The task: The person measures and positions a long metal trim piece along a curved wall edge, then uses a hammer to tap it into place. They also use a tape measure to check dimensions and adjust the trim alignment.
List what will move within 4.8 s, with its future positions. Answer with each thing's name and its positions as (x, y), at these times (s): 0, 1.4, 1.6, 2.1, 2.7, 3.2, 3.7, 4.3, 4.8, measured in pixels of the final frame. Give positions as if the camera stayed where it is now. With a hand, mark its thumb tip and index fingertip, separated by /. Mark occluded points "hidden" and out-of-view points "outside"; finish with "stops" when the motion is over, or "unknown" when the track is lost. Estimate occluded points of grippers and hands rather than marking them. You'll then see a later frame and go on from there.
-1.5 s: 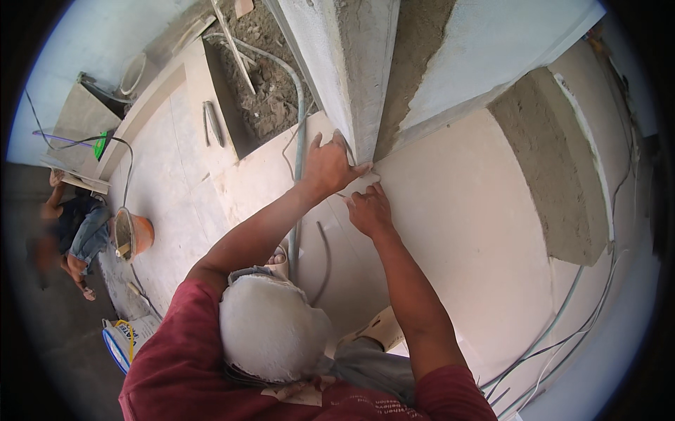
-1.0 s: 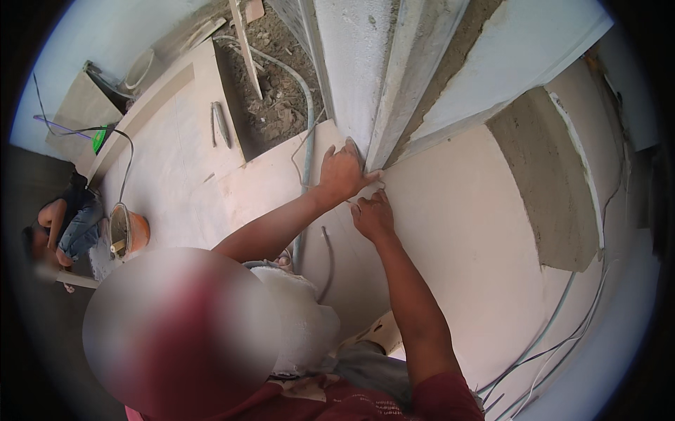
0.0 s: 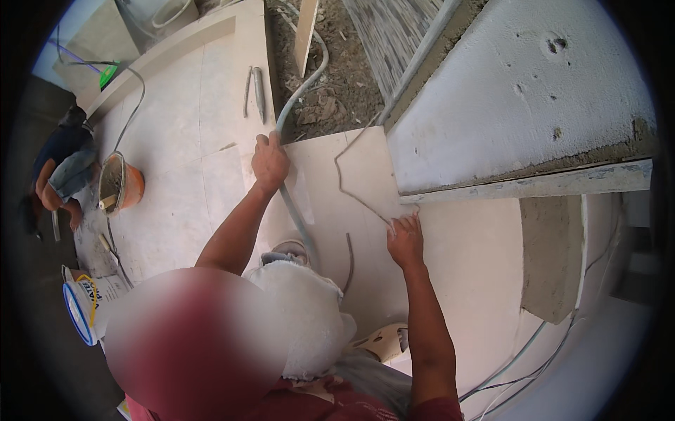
long grey-green hose: (283, 189) (323, 388) stops
left hand: (286, 150)/(280, 141) (357, 242)/(361, 224) (406, 240)/(425, 226) (421, 248)/(447, 224) (430, 246)/(447, 225) (415, 278)/(431, 255) (325, 383)/(347, 366) outside/(266, 415) outside
right hand: (388, 228)/(393, 222) (358, 366)/(371, 363) (367, 362)/(380, 359) (330, 363)/(335, 354) outside (176, 381)/(162, 391) (152, 361)/(154, 346) (136, 360)/(149, 337) (123, 403)/(117, 365)

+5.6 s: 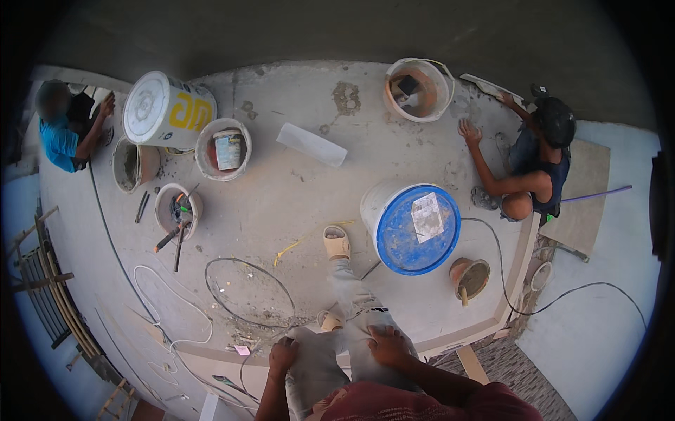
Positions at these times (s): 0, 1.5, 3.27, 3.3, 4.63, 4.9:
green and black tape measure: (184, 208) (187, 205) (344, 359) (342, 360) outside outside
left hand: (296, 343)/(288, 340) (195, 209)/(195, 216) (295, 253)/(310, 229) (291, 248)/(306, 225) outside/(394, 387) outside/(386, 409)
right hand: (366, 344)/(370, 328) (304, 354)/(323, 338) (355, 335)/(340, 328) (351, 335)/(338, 328) (399, 410)/(399, 386) outside

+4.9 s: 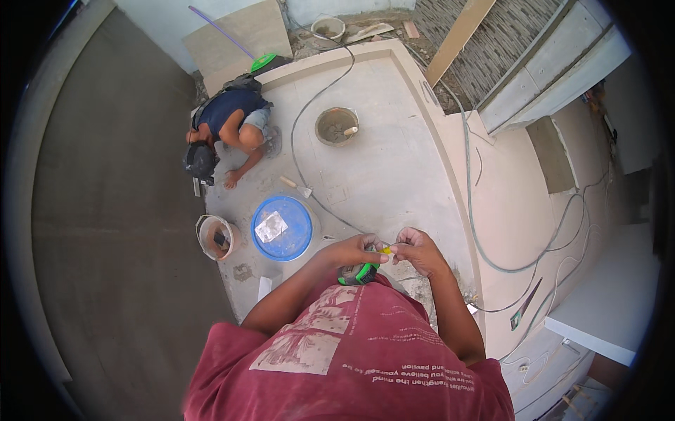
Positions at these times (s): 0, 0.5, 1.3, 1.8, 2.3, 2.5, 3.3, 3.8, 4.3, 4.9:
green and black tape measure: (359, 273) (353, 205) (366, 174) (380, 144) (398, 110) (386, 102) (425, 139) (426, 144) (414, 136) (405, 134)
left hand: (385, 258)/(380, 254) (379, 192)/(374, 205) (386, 165)/(378, 173) (403, 134)/(391, 145) (420, 109)/(407, 118) (408, 108)/(398, 114) (440, 141)/(434, 147) (441, 142)/(435, 147) (421, 129)/(414, 134) (410, 129)/(402, 135)
right hand: (396, 245)/(401, 243) (459, 217)/(456, 227) (432, 188)/(438, 202) (446, 159)/(453, 173) (453, 147)/(460, 165) (448, 141)/(446, 158) (434, 162)/(428, 169) (453, 151)/(446, 155) (440, 120)/(436, 123) (454, 121)/(450, 127)

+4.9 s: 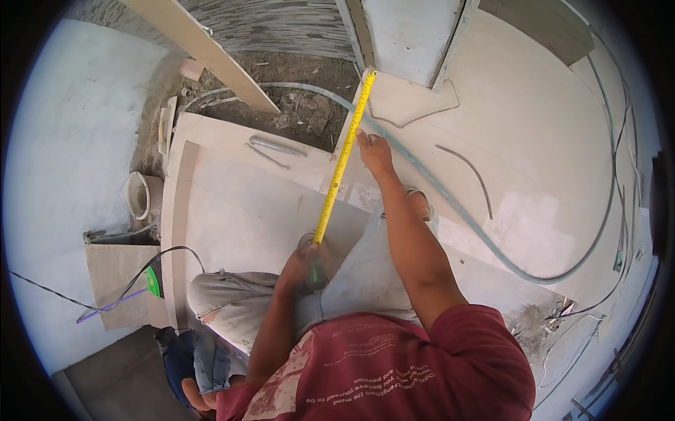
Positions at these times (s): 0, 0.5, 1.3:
long grey-green hose: (435, 184) (443, 195) (474, 146)
left hand: (314, 246)/(317, 256) (331, 256)/(328, 256) (336, 267)/(335, 268)
right hand: (357, 135)/(362, 147) (434, 196)/(444, 191) (478, 150)/(476, 140)

